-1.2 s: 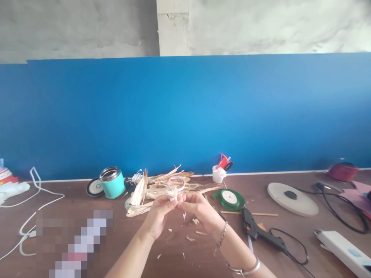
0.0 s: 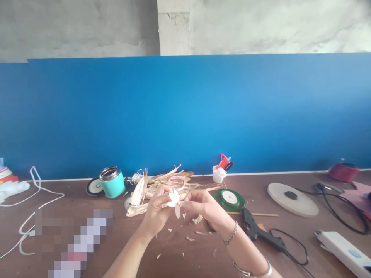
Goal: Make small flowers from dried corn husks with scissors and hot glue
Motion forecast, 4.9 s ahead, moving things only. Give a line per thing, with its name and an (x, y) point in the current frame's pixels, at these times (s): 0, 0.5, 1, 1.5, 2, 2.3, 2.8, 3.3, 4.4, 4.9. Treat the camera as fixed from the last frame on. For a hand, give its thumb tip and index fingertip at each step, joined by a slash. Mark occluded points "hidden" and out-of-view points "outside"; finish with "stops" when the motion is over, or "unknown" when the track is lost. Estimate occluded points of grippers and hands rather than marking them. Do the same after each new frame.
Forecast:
corn husk flower: (175, 202) (176, 205) (177, 207) (180, 212) (177, 195) (177, 196) (177, 196) (172, 194) (176, 197) (175, 197)
right hand: (183, 202)/(186, 207) (185, 199)/(186, 205) (184, 203)/(187, 205) (183, 207)/(186, 210) (186, 194)/(189, 197) (182, 201)/(180, 202) (182, 202)/(181, 208) (183, 196)/(185, 205) (187, 189)/(186, 195) (189, 189)/(188, 194)

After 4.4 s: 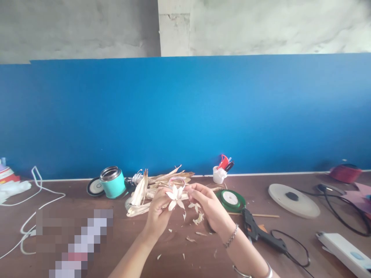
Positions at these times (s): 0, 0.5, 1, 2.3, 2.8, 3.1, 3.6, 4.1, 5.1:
corn husk flower: (176, 197) (175, 197) (182, 193) (170, 191) (164, 190) (171, 193) (182, 201) (182, 197) (188, 207)
left hand: (177, 202)/(181, 205) (175, 199)/(176, 210) (180, 201)/(185, 199) (169, 194)/(170, 196) (162, 192)/(163, 193) (170, 194)/(172, 197) (180, 200)/(184, 201) (180, 201)/(183, 203) (189, 216)/(192, 211)
right hand: (188, 189)/(187, 196) (190, 189)/(189, 194) (188, 191)/(190, 197) (189, 188)/(186, 192) (196, 184)/(193, 185) (183, 195)/(183, 193) (179, 202)/(181, 205) (183, 203)/(182, 201) (194, 212)/(196, 218)

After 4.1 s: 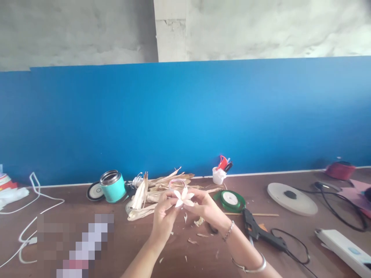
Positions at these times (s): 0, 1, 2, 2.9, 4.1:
corn husk flower: (183, 198) (189, 209) (175, 216) (180, 225) (181, 225)
black-handled scissors: (213, 227) (213, 227) (220, 221) (193, 248) (192, 246)
left hand: (181, 203)/(184, 205) (191, 217)/(193, 213) (179, 219)/(178, 225) (186, 232)/(183, 232) (187, 228)/(183, 232)
right hand: (184, 205)/(183, 202) (195, 214)/(198, 219) (227, 221)/(220, 212) (193, 261)/(188, 245) (188, 259)/(189, 245)

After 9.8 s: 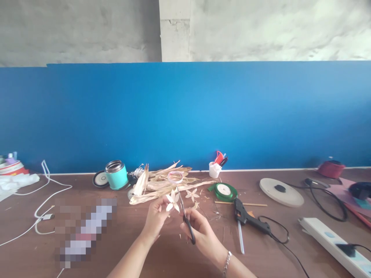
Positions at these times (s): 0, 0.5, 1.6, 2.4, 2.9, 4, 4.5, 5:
corn husk flower: (173, 202) (169, 197) (175, 202) (166, 195) stops
left hand: (175, 205)/(173, 209) (169, 200)/(170, 200) (176, 206)/(174, 210) (166, 198)/(165, 201) (164, 196)/(164, 199) stops
right hand: (180, 226)/(183, 219) (179, 227)/(183, 222) (183, 222)/(183, 218) (181, 229)/(183, 225) (181, 230)/(182, 225) (179, 232)/(181, 227) stops

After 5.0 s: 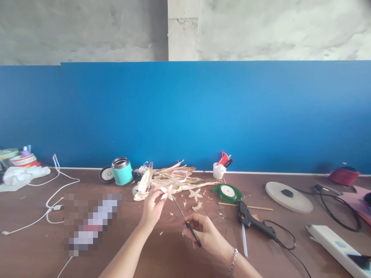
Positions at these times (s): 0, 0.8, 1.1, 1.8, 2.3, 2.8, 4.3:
corn husk flower: (167, 192) (168, 193) (168, 193) (188, 211) (181, 206) (169, 195) (172, 198)
black-handled scissors: (186, 221) (186, 221) (189, 218) (201, 205) (197, 208) (188, 222) (189, 224)
left hand: (165, 195)/(167, 198) (166, 195)/(167, 198) (167, 195)/(168, 197) (183, 215)/(186, 210) (176, 204)/(179, 209) (165, 195)/(168, 198) (169, 197)/(171, 201)
right hand: (181, 231)/(184, 227) (181, 230)/(184, 227) (184, 224)/(187, 221) (194, 211)/(198, 205) (191, 214)/(195, 211) (187, 234)/(186, 231) (188, 235)/(186, 235)

